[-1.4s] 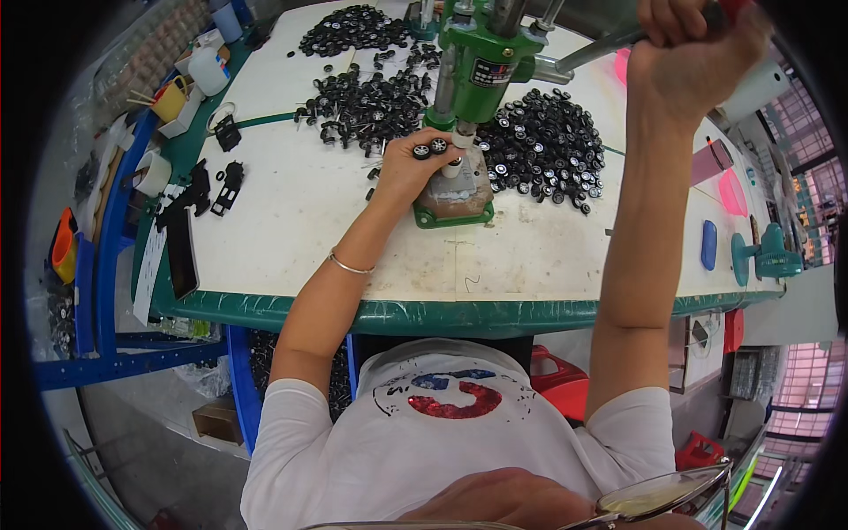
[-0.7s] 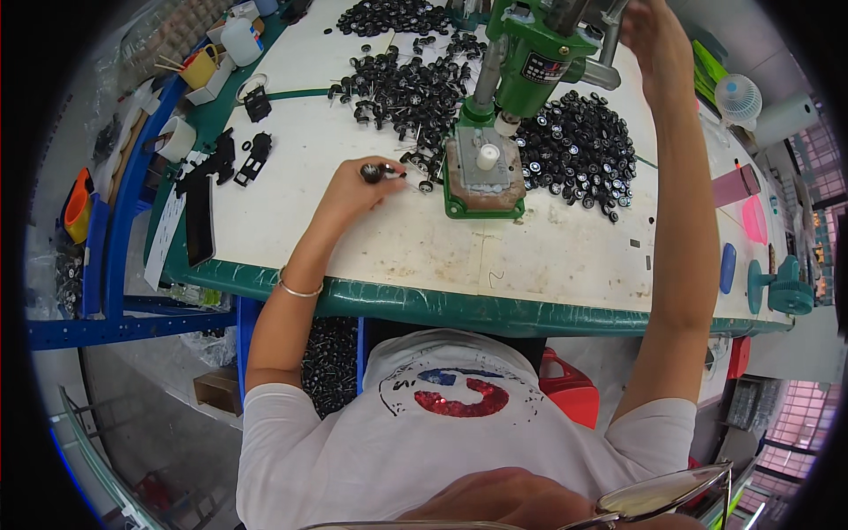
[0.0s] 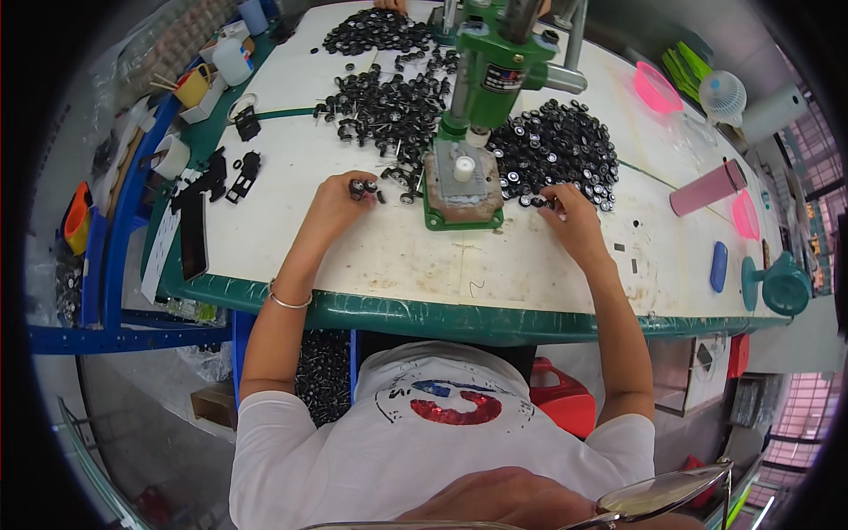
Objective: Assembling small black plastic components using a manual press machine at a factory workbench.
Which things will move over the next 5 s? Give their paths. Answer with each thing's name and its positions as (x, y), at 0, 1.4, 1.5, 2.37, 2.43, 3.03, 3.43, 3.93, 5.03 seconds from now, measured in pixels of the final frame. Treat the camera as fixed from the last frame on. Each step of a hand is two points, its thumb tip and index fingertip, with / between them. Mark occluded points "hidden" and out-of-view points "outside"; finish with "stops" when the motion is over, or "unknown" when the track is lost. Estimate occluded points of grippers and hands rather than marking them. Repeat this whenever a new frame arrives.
metal press lever with red knob: (579, 24) (579, 24) (579, 24) (612, 28) (629, 40) (584, 18) (560, 28) (566, 38) (566, 38)
bunch of black toy wheel axles: (362, 188) (444, 143) (440, 145) (436, 149) (435, 150) (386, 160) (357, 167) (375, 164) (340, 151)
small black toy wheel: (549, 203) (464, 166) (464, 166) (464, 166) (464, 166) hidden hidden hidden hidden
small black toy wheel: hidden hidden hidden hidden hidden hidden hidden (531, 201) (462, 160)
left hand: (369, 201)/(372, 183) (478, 152)/(471, 151) (477, 152)/(468, 151) (472, 157)/(463, 154) (473, 157)/(463, 155) unknown
right hand: (544, 212)/(546, 194) (531, 128)/(533, 111) (578, 91)/(568, 81) unknown

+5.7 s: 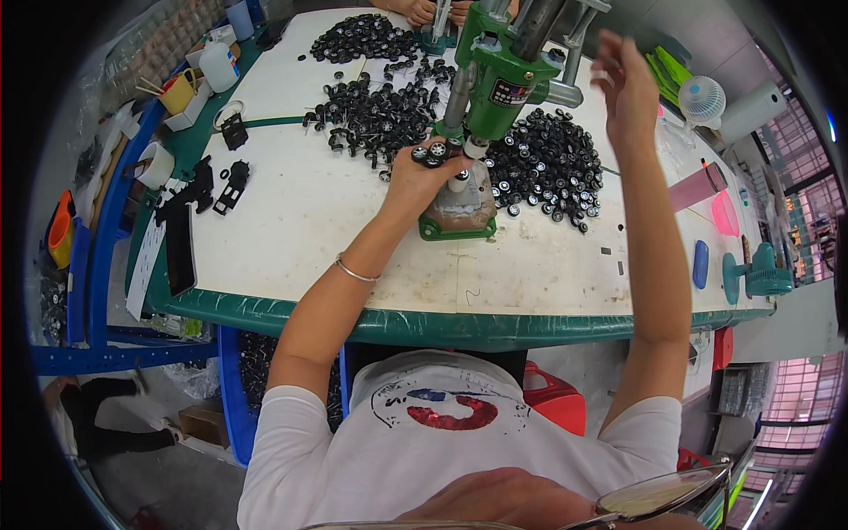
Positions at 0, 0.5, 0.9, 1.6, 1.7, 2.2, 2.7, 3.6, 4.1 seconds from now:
metal press lever with red knob: (578, 40) (583, 43) (592, 39) (612, 31) (601, 21) outside (577, 41) stops
bunch of black toy wheel axles: (429, 155) (429, 156) (430, 156) (439, 154) (425, 148) (293, 303) hidden hidden hidden
bunch of black toy wheel axles: hidden hidden hidden hidden hidden hidden hidden (403, 157) (421, 157)
small black toy wheel: hidden hidden hidden hidden hidden hidden hidden (523, 206) (463, 168)
left hand: (468, 160)/(463, 154) (469, 163)/(465, 153) (469, 165)/(465, 155) (472, 167)/(464, 161) (455, 154)/(449, 152) (316, 336)/(311, 320) (343, 289)/(340, 273) (397, 149)/(395, 154) (417, 168)/(416, 159)
right hand: (626, 44)/(601, 37) outside unknown

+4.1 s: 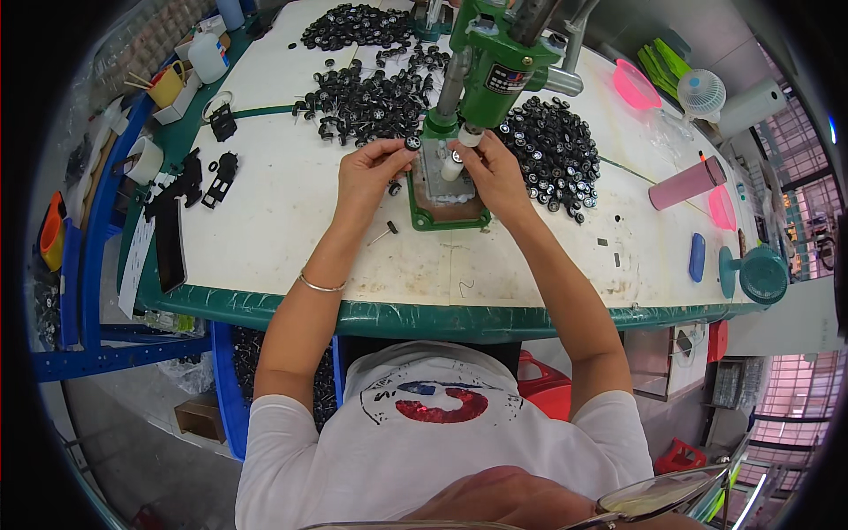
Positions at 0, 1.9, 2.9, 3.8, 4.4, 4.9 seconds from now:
metal press lever with red knob: (578, 29) (620, 42) (562, 43) (574, 31) (574, 31) (587, 29)
bunch of black toy wheel axles: (412, 144) (455, 151) (351, 177) (387, 166) (427, 148) (438, 144)
small black toy wheel: hidden (526, 229) (526, 229) (456, 158) stops
metal axle with one black wheel: (388, 229) (388, 229) (388, 229) (427, 157) (465, 147) hidden
left hand: (408, 156)/(408, 147) (459, 153)/(460, 148) (378, 191)/(378, 182) (415, 165)/(414, 159) (458, 157)/(454, 149) (463, 149)/(464, 142)

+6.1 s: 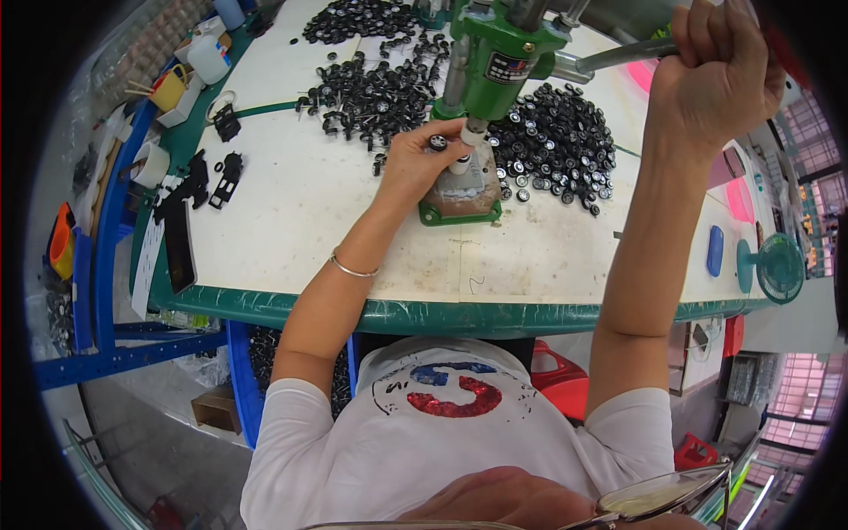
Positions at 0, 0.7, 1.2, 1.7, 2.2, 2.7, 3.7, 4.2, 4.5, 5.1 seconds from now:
metal press lever with red knob: (665, 46) (589, 16) (584, 33) (584, 33) (584, 33) (588, 6) (650, 52) (582, 6) (581, 10) (584, 25)
bunch of black toy wheel axles: (437, 143) (365, 154) (366, 172) (373, 150) (420, 142) (444, 137) (440, 144) (400, 129) (353, 155) (359, 161)
small black toy wheel: hidden hidden (523, 195) (464, 151) (463, 158) (463, 158) (463, 158) hidden hidden hidden
left hand: (469, 148)/(469, 131) (389, 164)/(386, 153) (401, 174)/(394, 167) (413, 154)/(415, 146) (459, 150)/(453, 143) (472, 147)/(469, 138) (468, 150)/(462, 141) (435, 125)/(428, 135) (386, 156)/(377, 168) (390, 167)/(381, 161)

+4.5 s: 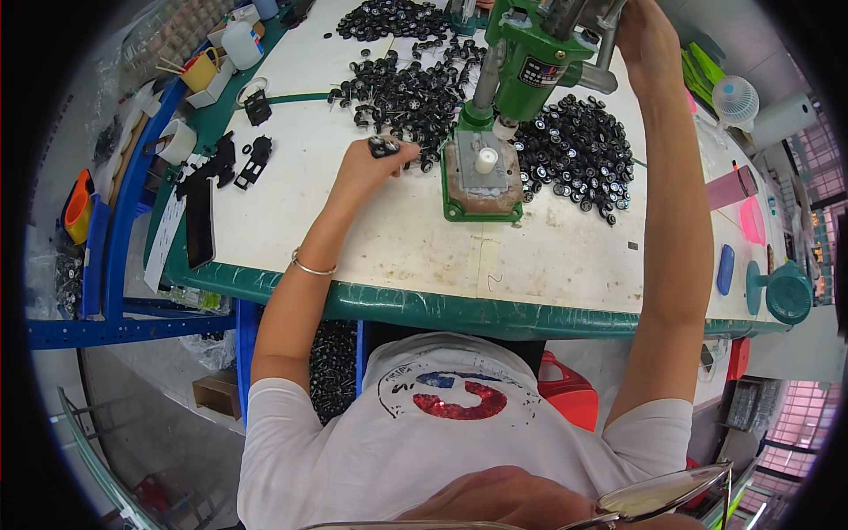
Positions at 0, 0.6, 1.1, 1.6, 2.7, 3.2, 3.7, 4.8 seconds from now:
metal press lever with red knob: (611, 26) (613, 40) (613, 40) (613, 40) (623, 26) (628, 33) (674, 58) (615, 41)
bunch of black toy wheel axles: (383, 147) (388, 154) (403, 146) (435, 142) (474, 140) (467, 142) (466, 146) (401, 160)
small black toy wheel: hidden hidden (540, 189) (490, 150) (491, 158) (491, 158) (491, 158) hidden
left hand: (416, 152)/(405, 162) (419, 163)/(410, 156) (437, 148)/(434, 144) (470, 146)/(463, 139) (509, 148)/(503, 138) (500, 150)/(495, 141) (499, 152)/(496, 141) (431, 164)/(428, 164)
right hand: outside (562, 183)/(563, 174) (537, 199)/(535, 183) (500, 163)/(497, 150) outside outside (733, 25)/(717, 59) (531, 217)/(532, 207)

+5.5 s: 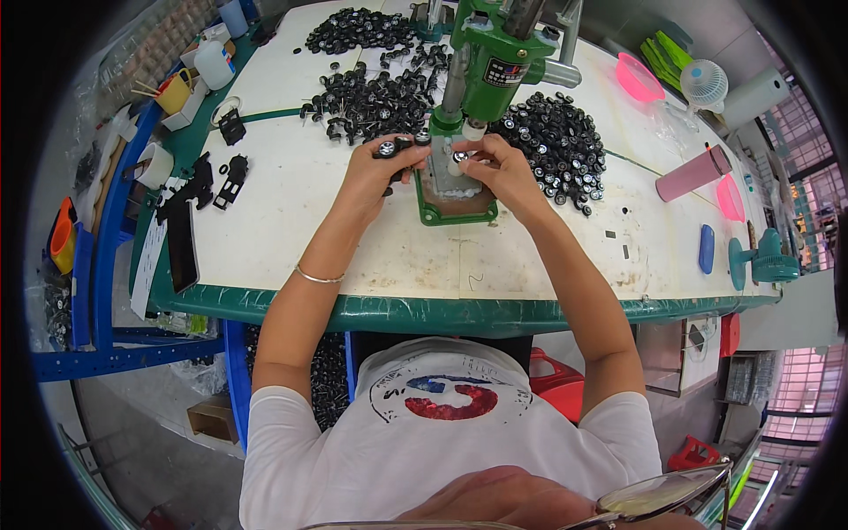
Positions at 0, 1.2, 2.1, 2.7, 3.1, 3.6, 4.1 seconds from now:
metal press lever with red knob: (572, 24) (584, 29) (626, 53) (638, 53) (586, 25) (567, 32) (567, 32)
bunch of black toy wheel axles: (391, 148) (442, 146) (441, 150) (446, 147) (434, 141) (275, 334) hidden
left hand: (425, 152)/(424, 148) (471, 155)/(462, 140) (468, 156)/(458, 142) (472, 156)/(467, 134) (462, 149)/(460, 133) (283, 353)/(290, 331) (377, 183)/(379, 168)
right hand: (463, 166)/(458, 150) outside (689, 18)/(666, 45) (678, 29)/(663, 54) outside (602, 22)/(578, 17) (501, 191)/(504, 180)

